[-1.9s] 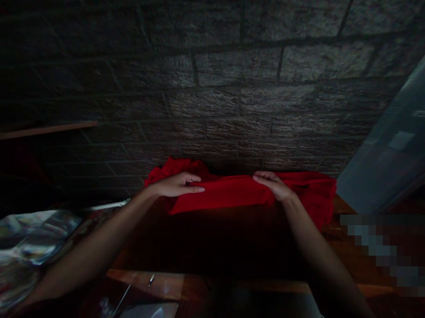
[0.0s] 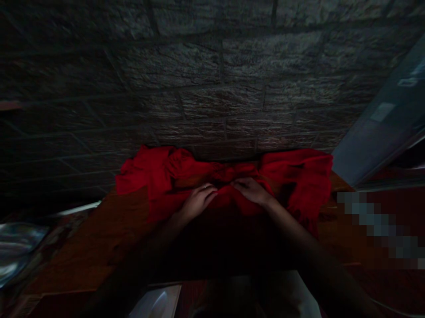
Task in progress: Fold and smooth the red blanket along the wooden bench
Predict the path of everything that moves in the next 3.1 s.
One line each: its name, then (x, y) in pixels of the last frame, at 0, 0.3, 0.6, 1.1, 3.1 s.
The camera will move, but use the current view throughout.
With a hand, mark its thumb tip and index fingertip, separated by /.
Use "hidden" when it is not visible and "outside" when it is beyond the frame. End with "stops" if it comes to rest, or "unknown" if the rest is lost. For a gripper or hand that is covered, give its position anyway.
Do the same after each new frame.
red blanket: (224, 190) (225, 189) (229, 183) (223, 185) (226, 179)
left hand: (216, 193)/(219, 192) (213, 193)/(218, 190) (224, 209)/(223, 207) (215, 196)/(220, 188) (182, 180)/(183, 171)
right hand: (231, 182)/(230, 190) (239, 173)/(239, 181) (266, 155)/(263, 165) (232, 189)/(232, 176) (267, 156)/(264, 154)

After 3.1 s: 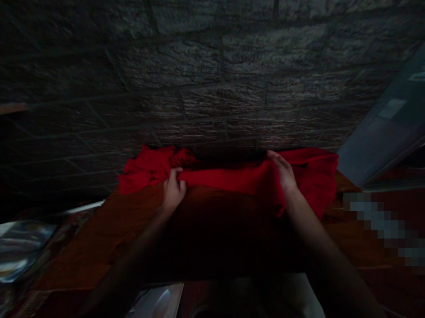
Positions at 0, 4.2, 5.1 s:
red blanket: (227, 179) (205, 216) (222, 197)
left hand: (183, 180)/(184, 171) (193, 192)/(193, 187) (223, 180)/(223, 181)
right hand: (269, 156)/(266, 154) (285, 178)/(279, 176) (225, 185)/(225, 179)

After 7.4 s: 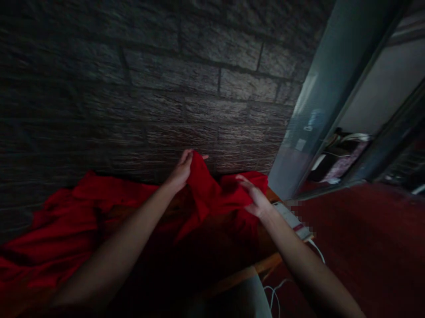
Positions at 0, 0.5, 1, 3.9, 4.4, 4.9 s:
red blanket: (196, 201) (250, 200) (243, 217) (232, 222) (236, 213) (238, 213)
left hand: (195, 152)/(198, 153) (270, 150)/(272, 152) (285, 202)/(278, 191) (270, 195)/(267, 193) (241, 176)/(242, 179) (255, 175)/(257, 181)
right hand: (240, 184)/(240, 179) (321, 192)/(321, 189) unknown

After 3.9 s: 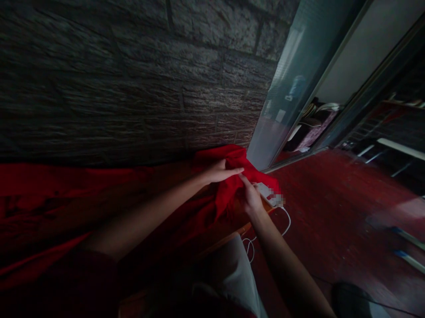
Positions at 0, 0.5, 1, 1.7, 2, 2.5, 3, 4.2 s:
red blanket: (203, 203) (208, 193) (208, 194) (202, 188) (199, 193) (198, 195) (194, 194) (167, 198)
left hand: (243, 171)/(241, 169) (212, 153)/(214, 156) (226, 150)/(229, 157) (202, 146)/(207, 155) (218, 171)/(218, 165) (200, 186)/(206, 174) (193, 169)/(196, 167) (123, 201)/(130, 193)
right hand: (238, 175)/(242, 178) (265, 174)/(272, 171) (225, 179)/(223, 177) (253, 169)/(242, 169) (236, 177)/(223, 176) (213, 179)/(214, 181) (225, 177)/(223, 174) (246, 168)/(240, 166)

